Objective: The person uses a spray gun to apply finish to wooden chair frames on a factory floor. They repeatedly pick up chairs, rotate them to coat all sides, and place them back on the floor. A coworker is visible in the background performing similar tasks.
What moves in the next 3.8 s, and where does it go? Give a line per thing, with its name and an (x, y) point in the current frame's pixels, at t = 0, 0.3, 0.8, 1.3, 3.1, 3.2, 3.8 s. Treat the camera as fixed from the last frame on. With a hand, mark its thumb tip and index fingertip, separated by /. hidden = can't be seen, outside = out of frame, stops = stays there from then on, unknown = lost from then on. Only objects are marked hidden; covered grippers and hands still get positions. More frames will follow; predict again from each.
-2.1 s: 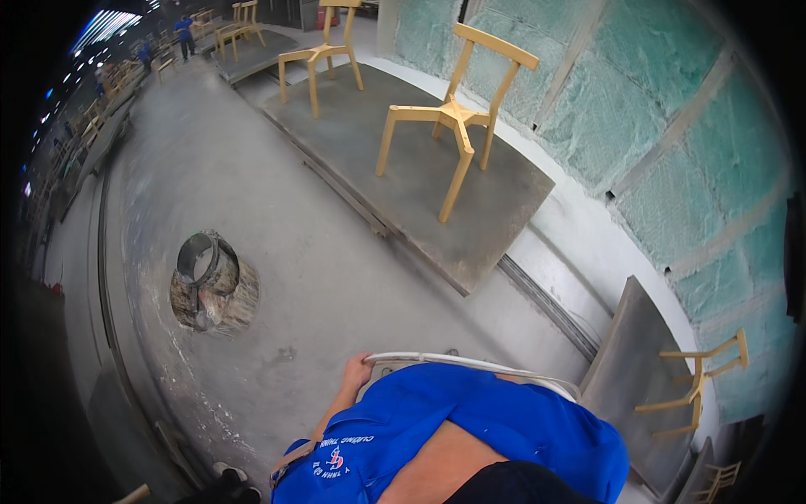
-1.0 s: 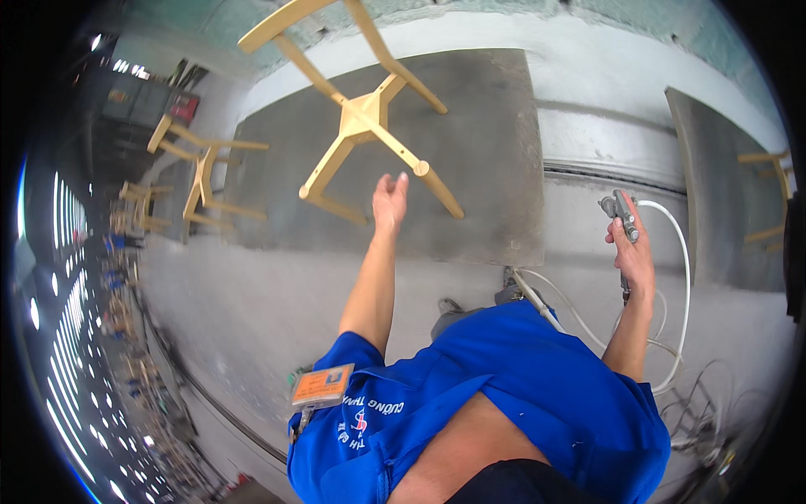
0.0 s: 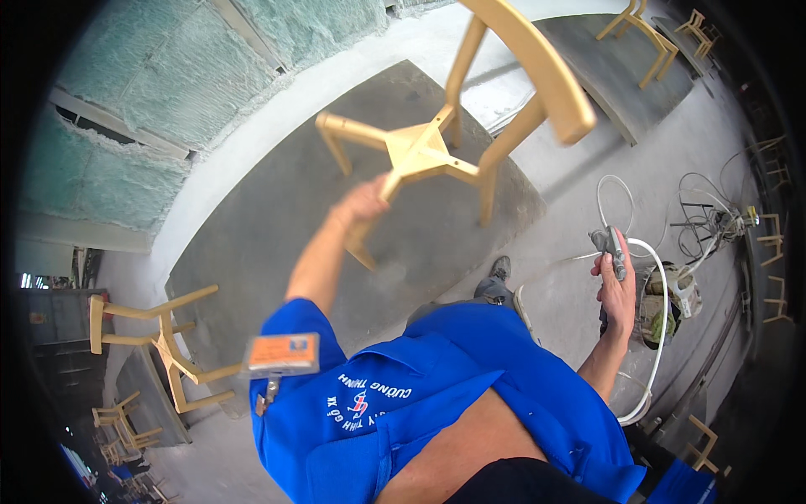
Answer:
wooden chair frame: (418, 149) (407, 138) (404, 134) (343, 75) (340, 53) (340, 53) (355, 46)
metal spray gun: (613, 255) (604, 264) (541, 239) (509, 208) (364, 133) (368, 130) (418, 89)
white spray hose: (662, 321) (658, 331) (631, 231) (599, 179) (486, 157) (484, 157) (483, 188)
left hand: (387, 204)/(386, 172) (347, 168)/(341, 159) (387, 207)/(380, 208) (337, 154)/(316, 155) (289, 96)/(287, 102) (290, 95)/(288, 101) (301, 93)/(299, 97)
right hand: (605, 251)/(613, 230) (592, 263)/(603, 241) (536, 248)/(532, 223) (505, 219)/(492, 194) (363, 138)/(354, 116) (367, 131)/(361, 110) (414, 84)/(421, 74)

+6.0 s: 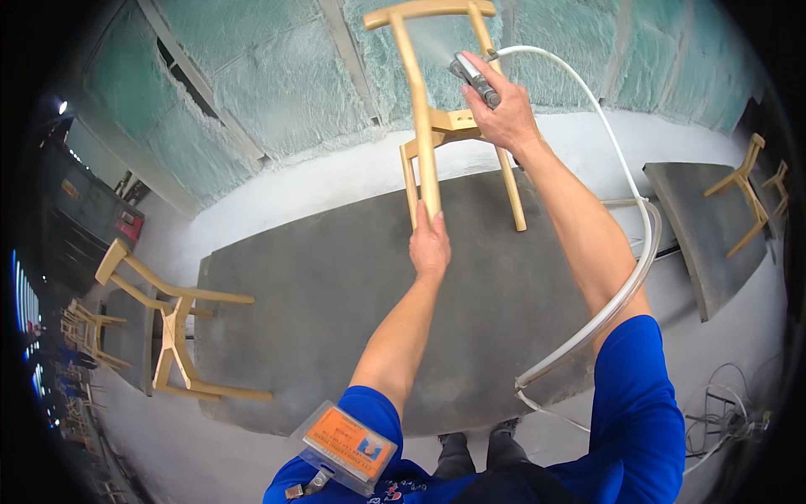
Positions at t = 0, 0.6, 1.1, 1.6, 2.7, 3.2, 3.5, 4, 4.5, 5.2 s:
wooden chair frame: (451, 123) (470, 132) (477, 190) (485, 224) (517, 218) stops
metal spray gun: (476, 81) (395, 147) (681, 374) (682, 372) (666, 213) (658, 230) (655, 252) (621, 382) (591, 407) (583, 448)
white spray hose: (646, 239) (606, 277) (698, 434) (703, 466) (698, 348) (691, 353) (683, 372) (583, 476) (532, 503) outside
left hand: (438, 214)/(418, 202) (476, 238)/(450, 222) (448, 316)/(431, 307) (451, 328)/(440, 334) (620, 418)/(611, 416) (632, 418)/(613, 422) (625, 432)/(603, 437) (494, 490)/(495, 490) outside (371, 491)/(370, 492)
right hand: (469, 88)/(467, 53) (393, 160)/(374, 117) (687, 379)/(701, 343) (699, 366)/(686, 345) (670, 196)/(660, 202) (662, 211)/(646, 214) (660, 236)/(647, 241) (638, 372)/(621, 369) (606, 405)/(591, 397) (601, 451)/(599, 435)

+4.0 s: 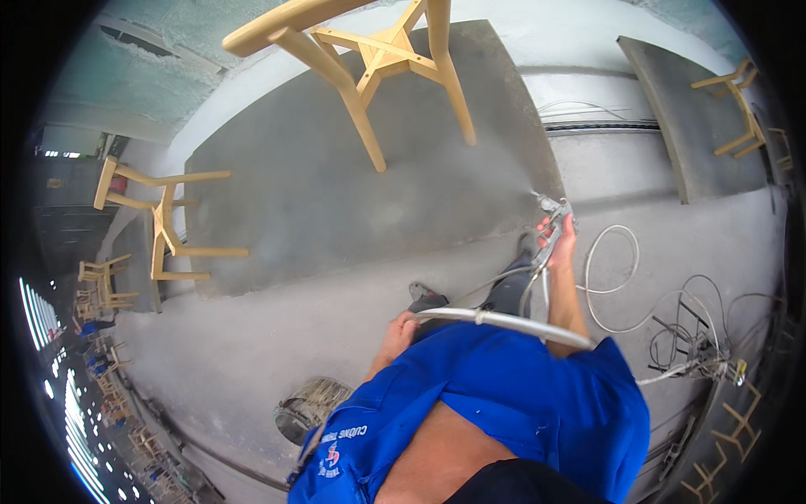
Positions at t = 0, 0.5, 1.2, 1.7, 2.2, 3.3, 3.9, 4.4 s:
metal spray gun: (554, 222) (512, 238) (483, 269) (430, 244) (316, 225) (378, 210) outside (75, 329)
white spray hose: (510, 323) (451, 343) (376, 367) (367, 318) (340, 316) (380, 365) (367, 454) outside
left hand: (414, 322)/(419, 325) (351, 332)/(356, 337) (308, 322)/(311, 326) (275, 315)/(280, 323) (259, 281)/(264, 288) (280, 284)/(284, 282) (319, 318)/(323, 310) (332, 290)/(341, 279)
right hand: (573, 213)/(554, 206) (528, 237)/(512, 227) (504, 276)/(496, 253) (443, 236)/(430, 233) (317, 243)/(312, 211) (380, 238)/(369, 197) unknown

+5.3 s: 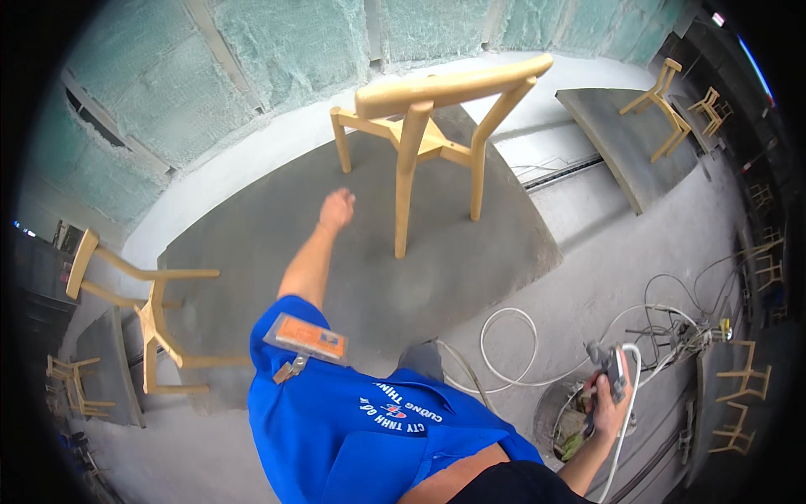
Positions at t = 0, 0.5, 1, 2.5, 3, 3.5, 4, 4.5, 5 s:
wooden chair frame: (422, 136) (416, 136) (315, 194) (432, 141) stops
metal spray gun: (607, 375) (612, 347) (623, 380) (530, 184) (560, 149) (569, 135) (583, 134) (568, 213) (571, 329)
white spray hose: (628, 416) (638, 385) (620, 452) (569, 273) (596, 281) (621, 253) (633, 246) (605, 299) (509, 427)
left hand: (352, 197)/(348, 194) (335, 128)/(340, 120) (251, 285)/(245, 265) (507, 328)/(510, 339) (518, 331)/(513, 330) (557, 317)/(546, 325) (561, 312)/(551, 322) (539, 338)/(526, 349) (435, 402)/(433, 400)
right hand: (603, 375)/(616, 349) (607, 337)/(622, 325) (621, 378)/(627, 363) (528, 174)/(522, 176) (567, 147)/(556, 140) (565, 127)/(559, 133) (581, 124)/(568, 126) (563, 208)/(560, 214) (582, 330)/(576, 312)

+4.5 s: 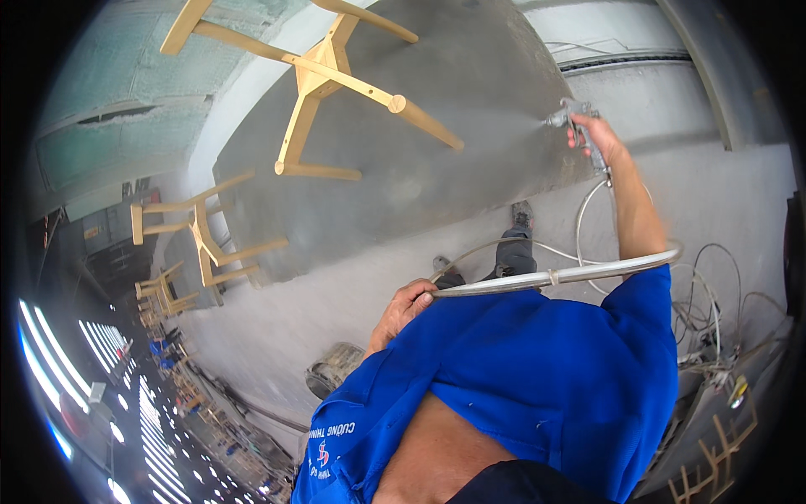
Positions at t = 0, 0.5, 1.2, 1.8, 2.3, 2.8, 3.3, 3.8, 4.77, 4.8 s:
metal spray gun: (579, 123) (513, 289) (456, 304) (431, 269) (432, 254) (464, 219) (463, 163) (334, 260) (242, 198) (238, 197)
white spray hose: (573, 273) (412, 358) (376, 376) (369, 357) (374, 362) (415, 372) (438, 306) (421, 385) (301, 356) (297, 355)
left hand: (432, 295)/(435, 295) (358, 311)/(365, 306) (312, 334)/(322, 332) (301, 331)/(315, 331) (307, 329)/(318, 330) (333, 327)/(340, 325) (329, 330)/(337, 336) (331, 304)/(339, 301) (276, 298)/(286, 297) (276, 297)/(286, 297)
right hand: (570, 115)/(566, 122) (521, 298)/(528, 272) (458, 307)/(459, 292) (430, 268)/(432, 254) (430, 251)/(429, 235) (459, 215)/(449, 183) (452, 153)/(450, 154) (345, 271)/(315, 244) (258, 219)/(238, 196) (252, 213)/(231, 189)

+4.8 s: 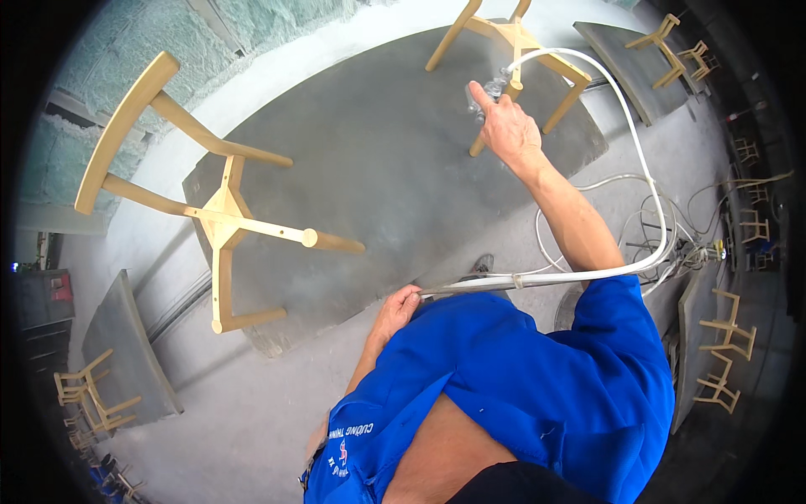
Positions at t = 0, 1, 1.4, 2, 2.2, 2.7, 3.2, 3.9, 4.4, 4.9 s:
metal spray gun: (487, 98) (515, 18) (602, 34) (658, 67) (645, 70) (635, 55) outside hidden (662, 12) (591, 135)
white spray hose: (579, 276) (608, 211) (658, 207) (634, 193) (624, 174) (645, 149) (659, 133) (675, 156) (679, 170) (602, 211)
left hand: (419, 293)/(421, 296) (449, 265)/(448, 262) (490, 246)/(484, 240) (528, 201)/(521, 195) (533, 190)/(524, 186) (583, 176)/(576, 176) (573, 184)/(570, 187) (542, 197)/(538, 195) (563, 182)/(559, 181) (550, 214)/(545, 213)
right hand: (493, 123)/(474, 89) (514, 35)/(498, 4) (608, 47)/(589, 18) (656, 59)/(650, 56) (652, 64)/(644, 60) (638, 50)/(632, 49) outside unknown

